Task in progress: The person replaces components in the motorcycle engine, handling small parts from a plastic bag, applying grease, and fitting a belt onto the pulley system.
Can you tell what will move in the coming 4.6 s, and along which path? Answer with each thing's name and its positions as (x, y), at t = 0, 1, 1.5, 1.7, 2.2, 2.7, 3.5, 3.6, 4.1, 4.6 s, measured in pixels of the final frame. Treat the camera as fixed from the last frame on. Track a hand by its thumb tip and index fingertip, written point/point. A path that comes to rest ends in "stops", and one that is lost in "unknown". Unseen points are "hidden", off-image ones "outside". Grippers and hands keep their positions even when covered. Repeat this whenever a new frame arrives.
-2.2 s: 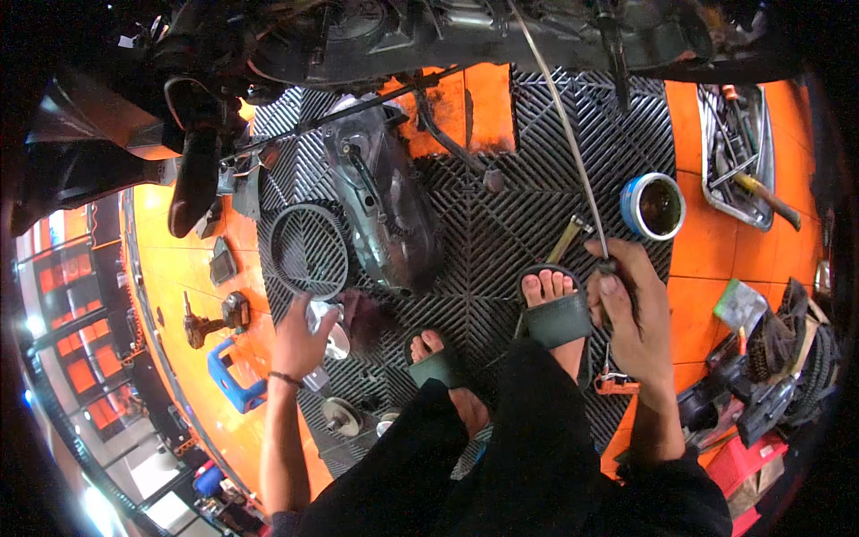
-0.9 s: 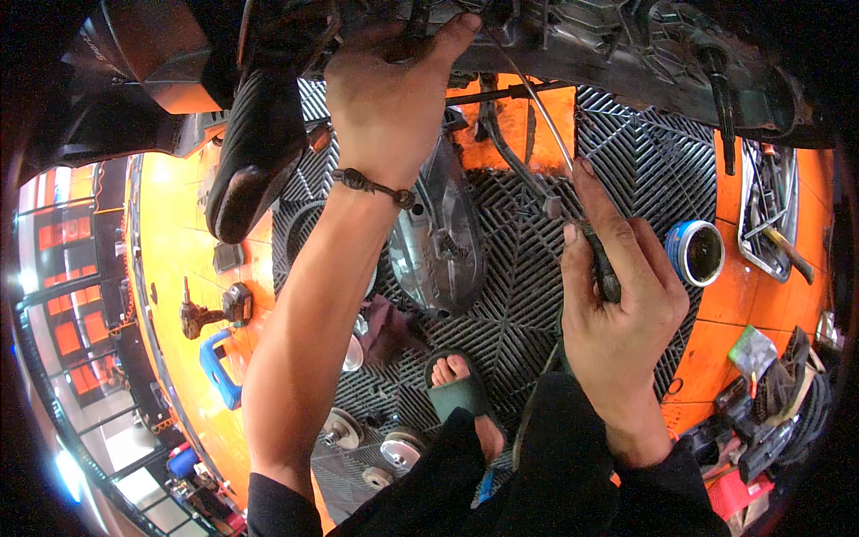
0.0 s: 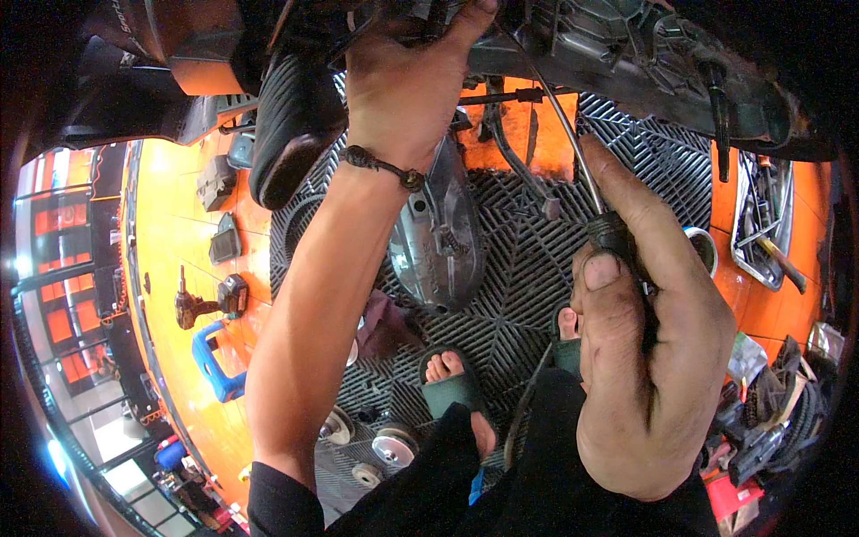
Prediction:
long screwdriver with black handle: (581, 158) (543, 128) (556, 89) (555, 83) (537, 80) (518, 80) (543, 81) (570, 100) (596, 256) (599, 258)
left hand: (485, 3)/(475, 11) (473, 37)/(409, 27) (449, 33)/(438, 34) (446, 32)/(430, 16) (431, 17)/outside (435, 14)/outside (413, 13)/(418, 3) (426, 4)/outside (524, 171)/(497, 150) (389, 366)/(375, 360)
right hand: (593, 238)/(599, 156) (547, 204)/(559, 147) (583, 162)/(582, 125) (584, 151)/(582, 114) (565, 142)/(561, 106) (533, 148)/(542, 107) (569, 140)/(565, 166) (586, 181)/(584, 199) (613, 306)/(621, 307) (623, 293)/(635, 274)

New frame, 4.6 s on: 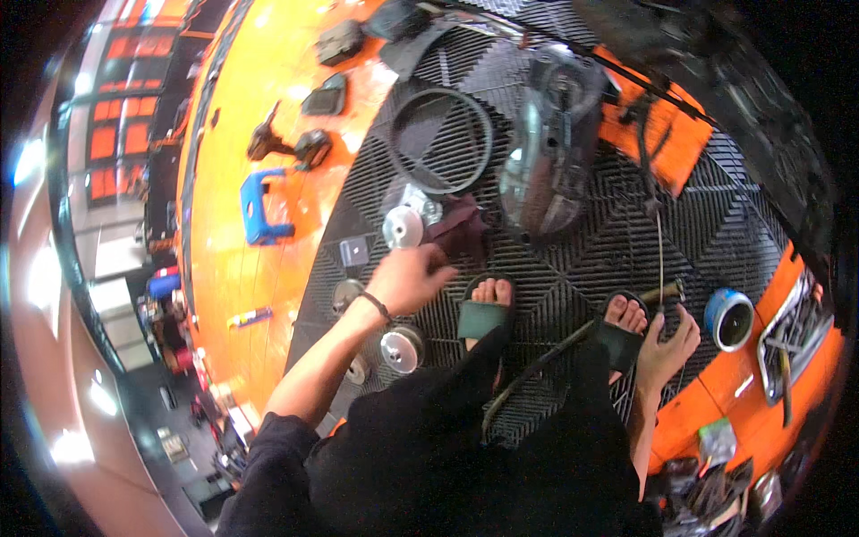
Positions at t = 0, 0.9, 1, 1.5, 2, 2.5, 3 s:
dark maroon rag: (459, 228) (458, 257) (490, 232) (666, 30) (657, 40) (653, 40) (665, 37)
left hand: (450, 273)/(436, 263) (456, 251)/(436, 211) (454, 243)/(446, 168) (477, 324)/(488, 286) (445, 310)/(454, 287) (486, 323)/(497, 297) (479, 331)/(490, 308)
right hand: (664, 316)/(680, 306) (484, 267)/(488, 236) (538, 219)/(547, 192) (688, 12)/(669, 16) (685, 20)/outside (678, 33)/(676, 3) (655, 29)/(652, 19)

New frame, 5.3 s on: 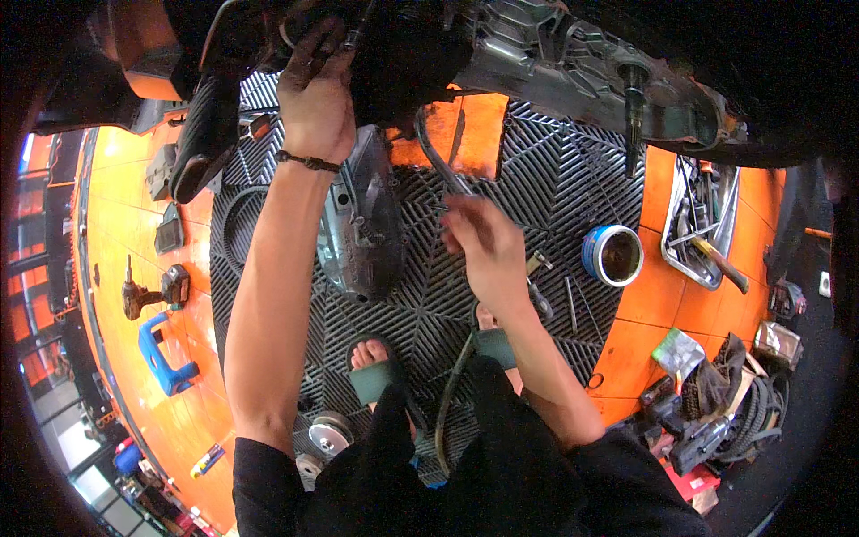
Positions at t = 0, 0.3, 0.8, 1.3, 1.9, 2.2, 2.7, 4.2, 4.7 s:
long screwdriver with black handle: (533, 289) (533, 289) (533, 289) (533, 289) (509, 264) (509, 223) (405, 289) (337, 353) (335, 345)
dark maroon rag: (403, 67) (420, 60) (468, 44) (363, 379) (324, 371) stops
small plastic parts bag with label: (272, 302) (272, 302) (272, 302) (272, 302) (272, 302) (272, 302) (264, 314) (320, 333) (320, 335)
silver pulley disc: (273, 329) (273, 329) (273, 329) (273, 329) (273, 344) (257, 364) stops
left hand: (357, 47)/(339, 15) (373, 50)/(351, 12) (409, 55)/(413, 43) (330, 343)/(338, 336) (288, 323)/(252, 312) (271, 318)/(241, 313) (247, 322)/(250, 315) (309, 334)/(294, 324) (301, 333)/(299, 322)
right hand: (456, 214)/(454, 204) (439, 114)/(443, 99) (461, 183)/(458, 163) (506, 323)/(519, 328) (551, 290)/(555, 279) (535, 244)/(545, 243) (466, 316)/(457, 302) (394, 368)/(371, 351) (376, 354)/(358, 329)

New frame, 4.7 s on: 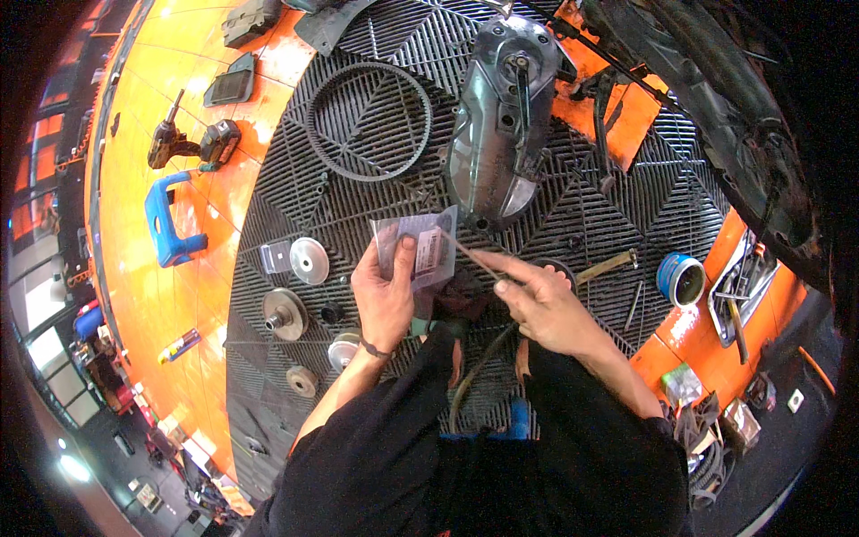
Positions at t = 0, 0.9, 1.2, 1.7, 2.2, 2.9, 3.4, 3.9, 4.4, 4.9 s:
long screwdriver with black handle: (486, 268) (474, 280) (483, 282) (499, 275) (472, 257) (607, 254) (558, 235) stops
small plastic parts bag with label: (417, 248) (427, 254) (433, 262) (443, 286) (487, 308) (440, 302) (461, 295) (507, 257) (502, 255) (497, 273)
left hand: (409, 240)/(403, 226) (417, 248)/(410, 239) (418, 258)/(412, 246) (424, 284)/(415, 278) (468, 338)/(474, 328) (427, 296)/(415, 288) (449, 305)/(451, 281) (493, 288)/(498, 275) (505, 305)/(518, 284) (493, 314)/(500, 290)
right hand: (499, 289)/(479, 257) (483, 299)/(464, 273) (494, 299)/(478, 271) (515, 297)/(506, 270) (498, 286)/(485, 260) (614, 250)/(627, 231) (491, 282)/(497, 262) (519, 272)/(530, 264) (518, 271)/(527, 252) (513, 282)/(524, 251)

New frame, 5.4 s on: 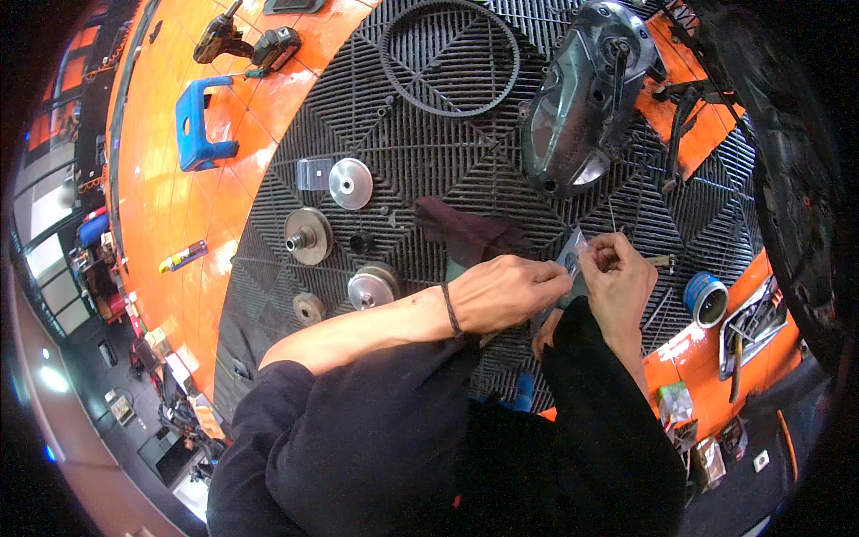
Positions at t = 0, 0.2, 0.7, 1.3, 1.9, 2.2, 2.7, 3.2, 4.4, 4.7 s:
small plastic parts bag with label: (569, 266) (584, 250) (551, 248) (528, 369) (557, 354) (562, 296) (576, 237) (556, 236) (590, 250) (582, 231)
left hand: (549, 300)/(561, 285) (557, 281)/(564, 266) (542, 279)/(539, 265) (531, 363)/(550, 349) (524, 352)/(520, 336) (497, 317)/(510, 289) (518, 248)/(513, 207) (551, 255)/(547, 198) (538, 262)/(567, 225) (532, 248)/(540, 226)
right hand: (588, 252)/(597, 246) (601, 240)/(610, 236) (565, 272)/(566, 250) (565, 367)/(561, 355) (581, 370)/(590, 366) (551, 319)/(554, 310) (573, 241)/(572, 180) (581, 205)/(543, 209) (606, 193)/(558, 185) (601, 192)/(556, 191)

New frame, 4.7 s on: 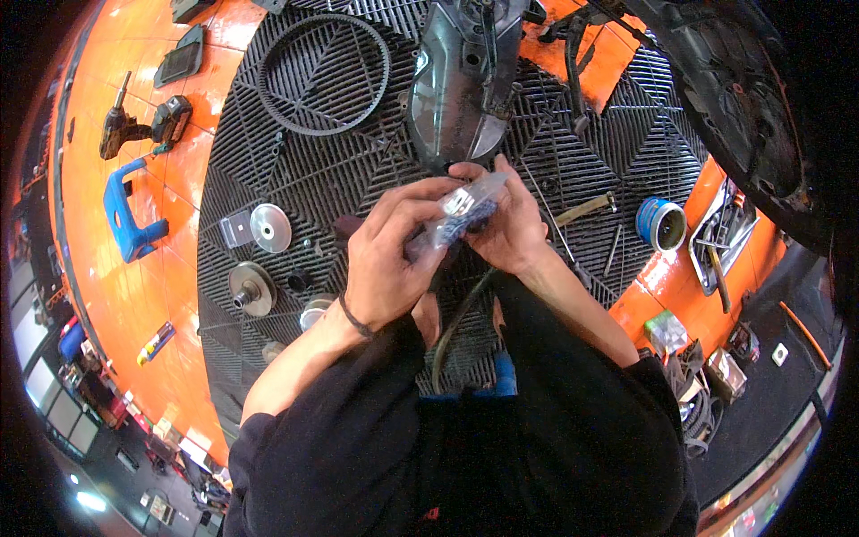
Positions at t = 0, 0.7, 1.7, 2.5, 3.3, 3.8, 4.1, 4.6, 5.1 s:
small plastic parts bag with label: (456, 215) (400, 191) (283, 115) hidden hidden hidden hidden hidden hidden
small black ring seal: hidden (507, 225) (546, 155) outside hidden hidden hidden hidden hidden
left hand: (440, 241)/(437, 217) (380, 202)/(377, 186) (533, 155)/(531, 132) outside outside outside outside outside outside
right hand: (505, 157)/(456, 173) (462, 214)/(454, 200) (555, 186)/(560, 160) outside outside outside outside outside outside

